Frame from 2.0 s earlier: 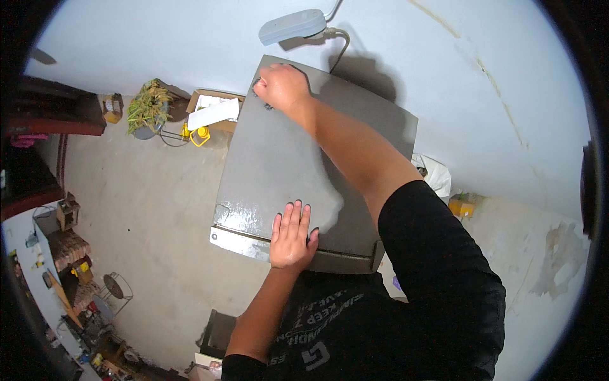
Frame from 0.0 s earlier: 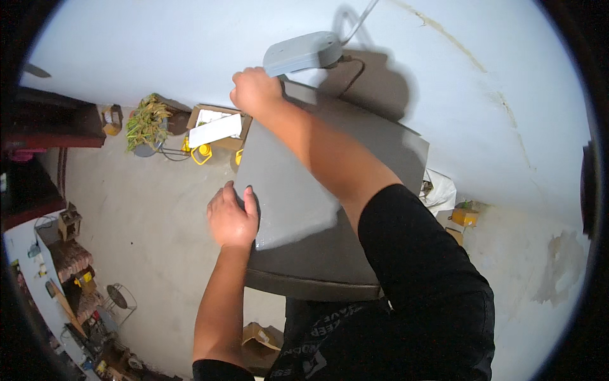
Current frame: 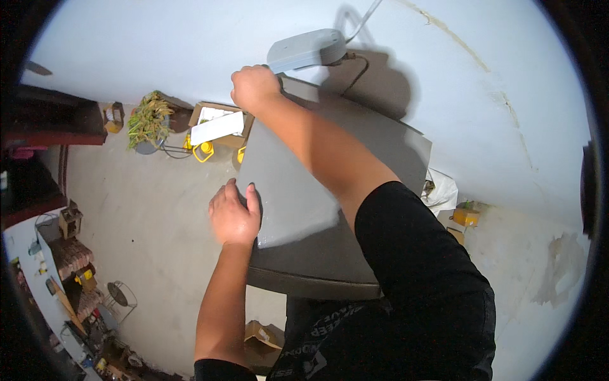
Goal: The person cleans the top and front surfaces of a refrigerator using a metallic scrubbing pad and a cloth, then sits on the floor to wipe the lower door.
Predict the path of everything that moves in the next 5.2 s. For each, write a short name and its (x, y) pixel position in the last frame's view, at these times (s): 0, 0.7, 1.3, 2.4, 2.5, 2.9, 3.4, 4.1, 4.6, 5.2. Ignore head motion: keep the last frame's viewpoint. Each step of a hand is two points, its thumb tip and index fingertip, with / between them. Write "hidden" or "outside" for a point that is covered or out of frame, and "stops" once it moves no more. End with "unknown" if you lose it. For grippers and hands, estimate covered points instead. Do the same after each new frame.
steel wool scrubbing pad: hidden (261, 104) (262, 108) hidden hidden (321, 115) hidden hidden (282, 119) (369, 148)
left hand: (248, 188)/(232, 183) (245, 189)/(230, 185) (247, 190)/(232, 185) (239, 189)/(222, 186) (238, 189)/(221, 185) (239, 189)/(222, 187) (235, 189)/(219, 186) (242, 188)/(224, 185) (234, 187)/(226, 183) (228, 186)/(220, 182)
right hand: (237, 92)/(240, 91) (254, 88)/(261, 86) (261, 85)/(267, 85) (264, 89)/(268, 89) (300, 94)/(303, 95) (323, 96)/(328, 100) (305, 94)/(310, 95) (249, 86)/(253, 89) (271, 138)/(276, 136) (367, 139)/(371, 144)

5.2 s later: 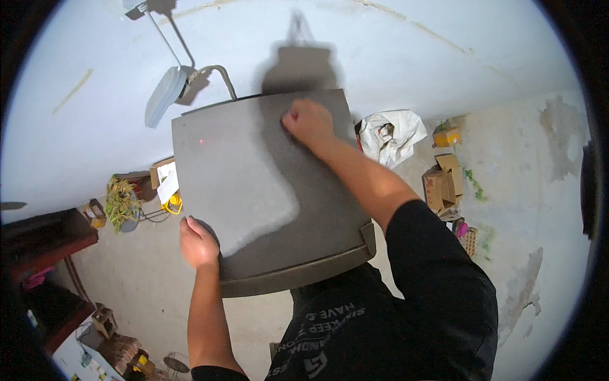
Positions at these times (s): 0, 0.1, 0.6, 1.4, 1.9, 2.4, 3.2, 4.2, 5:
steel wool scrubbing pad: (288, 129) (274, 121) (302, 171) (275, 190) (310, 161) (301, 128) (293, 144) (330, 241) (301, 275)
left hand: (189, 222)/(185, 222) (189, 220)/(186, 220) (187, 217)/(187, 221) (211, 219)/(186, 212) (254, 240)/(227, 229) (253, 244)/(228, 231) (253, 245)/(230, 231) (249, 243)/(230, 231) (197, 263)/(182, 253)
right hand: (281, 122)/(289, 124) (267, 109)/(274, 111) (302, 167)/(308, 167) (279, 209)/(283, 207) (307, 158)/(313, 157) (300, 134)/(304, 135) (296, 149)/(302, 151) (330, 246)/(335, 243) (303, 273)/(309, 271)

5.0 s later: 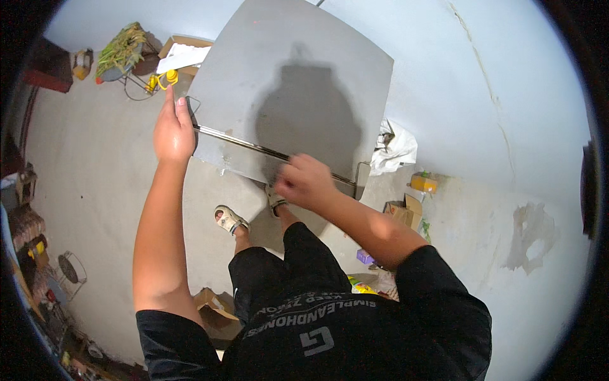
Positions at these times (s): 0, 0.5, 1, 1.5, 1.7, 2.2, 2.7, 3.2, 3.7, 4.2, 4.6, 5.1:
steel wool scrubbing pad: (280, 181) (210, 155) hidden hidden hidden hidden hidden hidden hidden (250, 150) (233, 167) (230, 152)
left hand: (184, 99)/(172, 86) (183, 99)/(176, 86) (183, 100)/(178, 92) (180, 100)/(178, 93) (173, 101)/(171, 95) (173, 101)/(171, 96) (176, 98)/(173, 99) (170, 99)/(166, 103) (168, 102)/(161, 105) (169, 103)/(165, 105) (145, 107)/(174, 101) (140, 124)/(183, 108)
right hand: (282, 180)/(292, 180) (222, 162)/(232, 160) (208, 159)/(218, 155) (212, 161)/(221, 157) (254, 175)/(263, 171) (228, 163)/(234, 161) (228, 161)/(236, 159) (308, 178)/(316, 181) (300, 192)/(311, 191) (237, 174)/(246, 171) (231, 175)/(238, 170) (225, 157)/(229, 158)

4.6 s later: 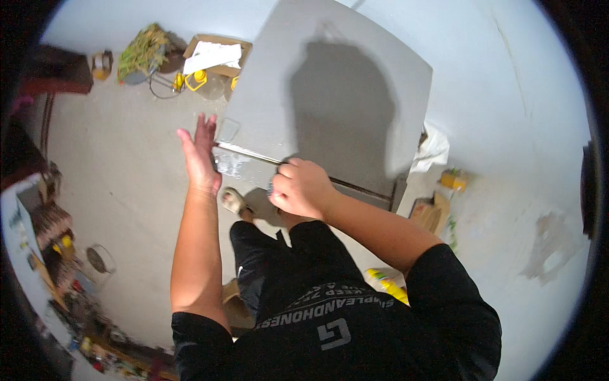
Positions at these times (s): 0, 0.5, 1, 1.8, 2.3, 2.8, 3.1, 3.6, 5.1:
steel wool scrubbing pad: (274, 186) (272, 174) (275, 170) (349, 148) (381, 140) (391, 132) (396, 127) (395, 127) (356, 150)
left hand: (177, 128)/(206, 114) (172, 140)/(216, 120) (207, 135)/(212, 116) unknown
right hand: (273, 193)/(280, 189) (267, 178)/(272, 181) (277, 172)/(282, 179) (337, 156)/(346, 159) (396, 128)/(397, 133) (347, 134)/(351, 140) (401, 123)/(401, 130) (405, 116)/(405, 121) (346, 145)/(350, 155)

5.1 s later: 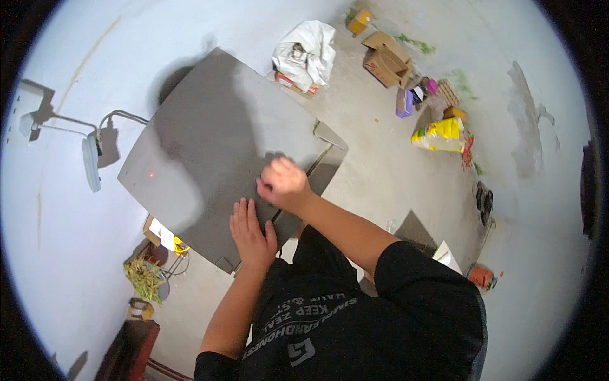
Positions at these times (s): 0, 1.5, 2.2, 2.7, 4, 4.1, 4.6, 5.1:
steel wool scrubbing pad: (270, 170) (182, 95) (218, 149) (275, 145) (321, 131) (326, 139) (331, 145) (329, 140)
left hand: (268, 222)/(248, 199) (219, 204)/(196, 176) (215, 200)/(194, 174) (208, 196)/(189, 170) (203, 201)/(188, 173) (200, 202)/(184, 175) (199, 206)/(183, 178) (200, 207)/(185, 179)
right hand: (263, 177)/(272, 178) (176, 113)/(171, 95) (212, 169)/(202, 149) (260, 159)/(266, 137) (320, 128)/(325, 129) (323, 139)/(328, 138) (327, 148)/(331, 148) (328, 142)/(335, 142)

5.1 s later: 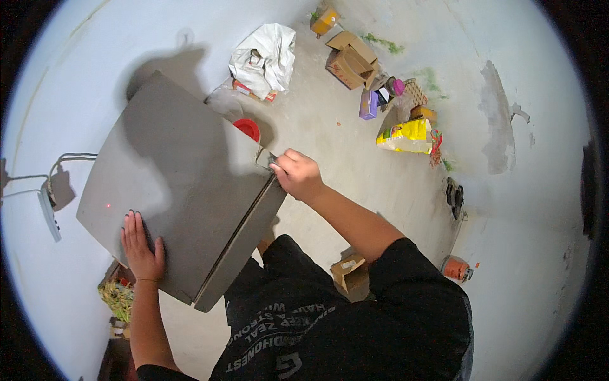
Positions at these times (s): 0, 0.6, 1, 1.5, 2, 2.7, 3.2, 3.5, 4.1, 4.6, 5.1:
steel wool scrubbing pad: (274, 165) (242, 146) (258, 152) (238, 145) (237, 145) (244, 161) (236, 180) hidden hidden hidden hidden
left hand: (155, 240)/(136, 214) (156, 239)/(137, 212) (157, 240)/(138, 212) (157, 240)/(138, 212) (156, 238)/(137, 210) (189, 203)/(163, 183) (188, 200)/(166, 180) (183, 201)/(166, 181) (171, 204)/(163, 187) (153, 234)/(140, 213) (153, 232)/(139, 211)
right hand: (274, 167)/(281, 166) (234, 130)/(242, 128) (254, 140)/(260, 141) (234, 130)/(243, 131) (235, 128)/(244, 129) (239, 145)/(245, 143) (210, 160)/(218, 157) (213, 214)/(220, 209) (210, 210)/(216, 207) (189, 274)/(193, 270) (220, 249)/(225, 251)

